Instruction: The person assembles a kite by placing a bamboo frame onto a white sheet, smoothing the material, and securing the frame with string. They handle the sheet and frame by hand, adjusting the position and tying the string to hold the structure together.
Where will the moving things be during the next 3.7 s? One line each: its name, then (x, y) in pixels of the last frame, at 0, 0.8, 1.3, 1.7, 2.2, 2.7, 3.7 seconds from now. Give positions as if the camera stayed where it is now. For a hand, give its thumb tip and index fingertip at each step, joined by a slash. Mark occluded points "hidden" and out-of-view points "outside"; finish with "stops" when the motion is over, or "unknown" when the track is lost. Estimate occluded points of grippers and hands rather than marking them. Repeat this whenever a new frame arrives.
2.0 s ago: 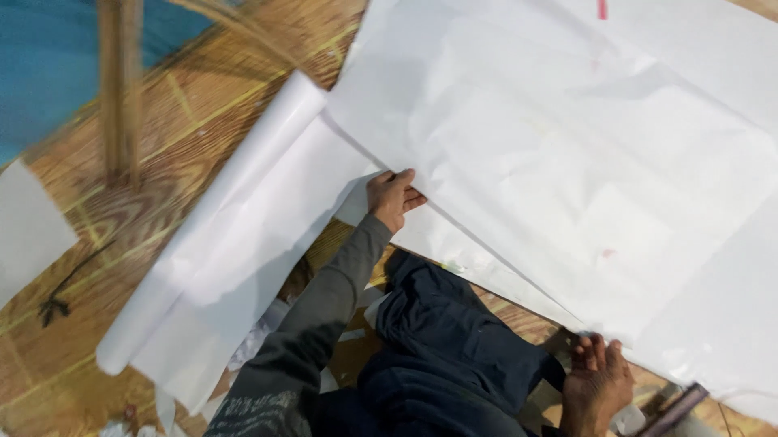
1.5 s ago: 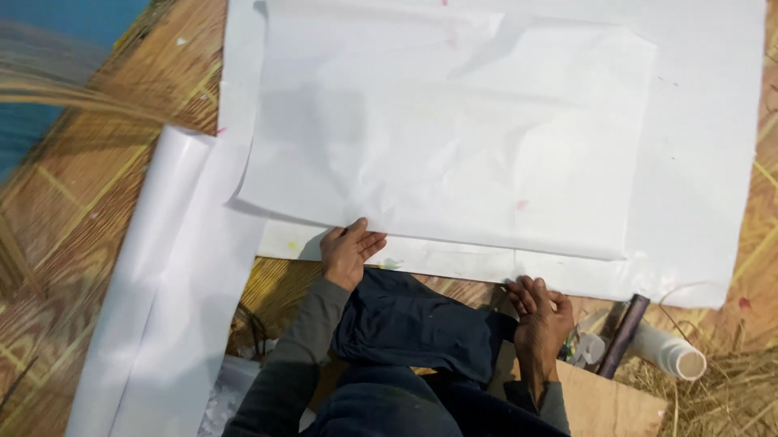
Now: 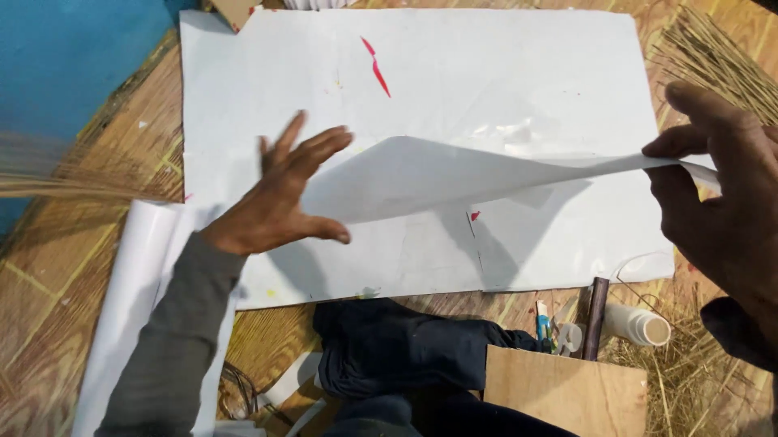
large glossy white sheet: (462, 180) (651, 138) (475, 64) (334, 94) (333, 156) (377, 153) (412, 172)
left hand: (347, 244)/(349, 138) (517, 168)/(484, 163) (442, 121)/(441, 124) (393, 226)/(388, 220) (417, 241)/(421, 243) (435, 245)/(433, 253) (359, 256)/(363, 269)

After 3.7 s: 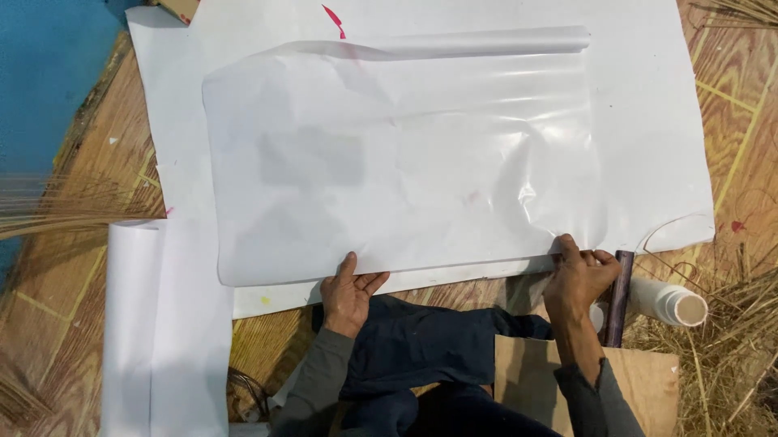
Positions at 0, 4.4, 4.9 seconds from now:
left hand: (354, 254)/(361, 268) outside outside

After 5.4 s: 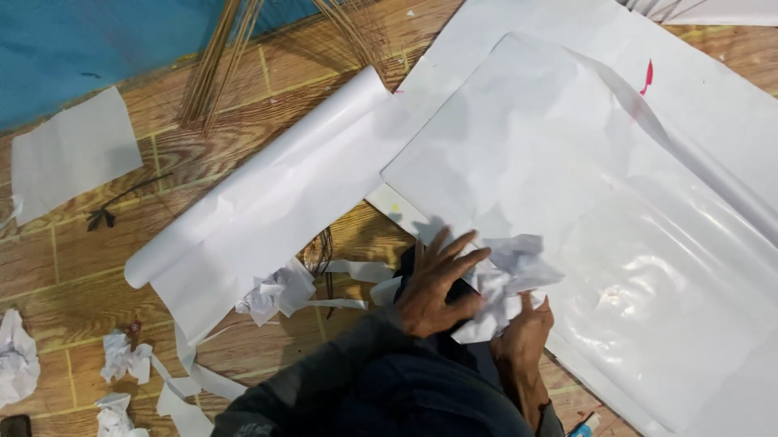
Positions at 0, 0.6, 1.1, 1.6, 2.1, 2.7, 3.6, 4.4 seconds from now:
white paper roll: (261, 188) (261, 188) (261, 188) (261, 188) (261, 188) (261, 188) (274, 200) (270, 203)
white paper scrap: (504, 285) (439, 302) (462, 306) (363, 217) (96, 191) stops
left hand: (482, 296)/(486, 252) (440, 281)/(431, 273) (471, 284)/(471, 292) (349, 207)/(341, 227) (163, 158)/(141, 149) (273, 62)/(269, 62) (329, 160)/(319, 122) (264, 21)/(254, 12)
right hand: (505, 297)/(515, 278) (439, 311)/(438, 267) (466, 295)/(475, 313) (419, 323)/(409, 304) (456, 313)/(452, 305) (482, 345)/(480, 340) (484, 338)/(480, 338) (485, 337)/(482, 341)

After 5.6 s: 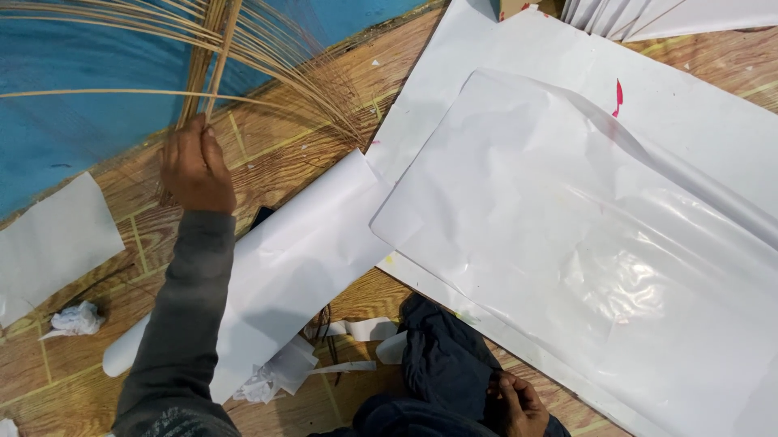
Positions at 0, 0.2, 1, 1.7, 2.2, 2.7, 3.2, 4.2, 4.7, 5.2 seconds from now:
bamboo kite frame: (213, 96) (202, 97) (515, 62) (679, 237) (675, 310) (669, 319) (653, 386) (619, 372) (615, 371) (600, 357)
left hand: (204, 132)/(203, 115) (191, 136)/(195, 121) (518, 69)/(522, 54) (710, 199)/(737, 181) (695, 274)/(719, 274) (692, 283)/(716, 282) (717, 360)/(749, 362) (556, 339)/(564, 365) (533, 377)/(526, 388) (521, 358)/(515, 367)
right hand: (503, 377)/(500, 379) (504, 377)/(502, 380) (525, 387)/(520, 374) outside unknown

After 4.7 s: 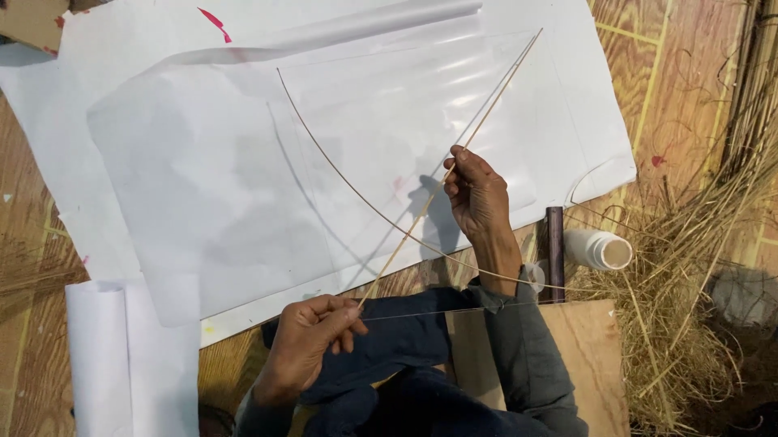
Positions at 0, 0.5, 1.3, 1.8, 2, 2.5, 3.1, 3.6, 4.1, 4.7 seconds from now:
bamboo kite frame: (407, 234) (394, 235) (381, 242) (358, 241) (362, 241) (367, 236) (375, 236) (383, 232) stops
left hand: (355, 308)/(362, 321) (341, 303)/(347, 311) (329, 312)/(334, 317) (299, 320)/(301, 318) (303, 323)/(306, 319) (308, 308)/(312, 309) (311, 311)/(316, 308) (321, 306)/(324, 311) (320, 305)/(328, 315) (321, 301)/(330, 317)
right hand: (459, 154)/(452, 150) (436, 219)/(427, 213) (593, 305)/(593, 289) (585, 265)/(603, 250) (582, 269)/(606, 258) (578, 269)/(610, 263) (578, 267)/(609, 252) (530, 255)/(527, 237) (427, 231)/(406, 214) (426, 227)/(411, 208)

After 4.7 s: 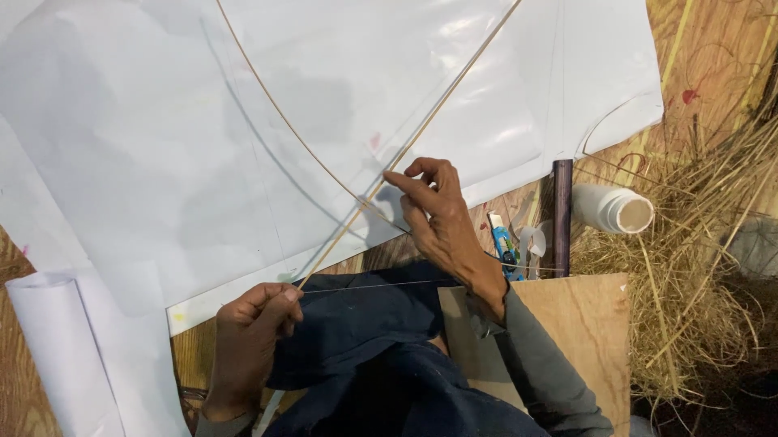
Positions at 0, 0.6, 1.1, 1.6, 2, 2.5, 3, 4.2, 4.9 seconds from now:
bamboo kite frame: (363, 204) (360, 200) (363, 198) (363, 197) (363, 197) (366, 194) (360, 191) (357, 186) (354, 183)
left hand: (290, 291)/(303, 308) (288, 289)/(301, 300) (286, 286)/(303, 296) (288, 284)/(303, 294) (286, 284)/(303, 291) (291, 279)/(306, 288) (295, 281)/(309, 290) (294, 277)/(311, 278) (292, 273)/(309, 275)
right hand: (408, 198)/(389, 177) (366, 246)/(358, 207) (372, 236)/(378, 187) (390, 204)/(394, 155) (401, 210)/(409, 160) (374, 261)/(367, 216) (377, 245)/(358, 200) (346, 262)/(329, 224) (330, 285)/(316, 246)

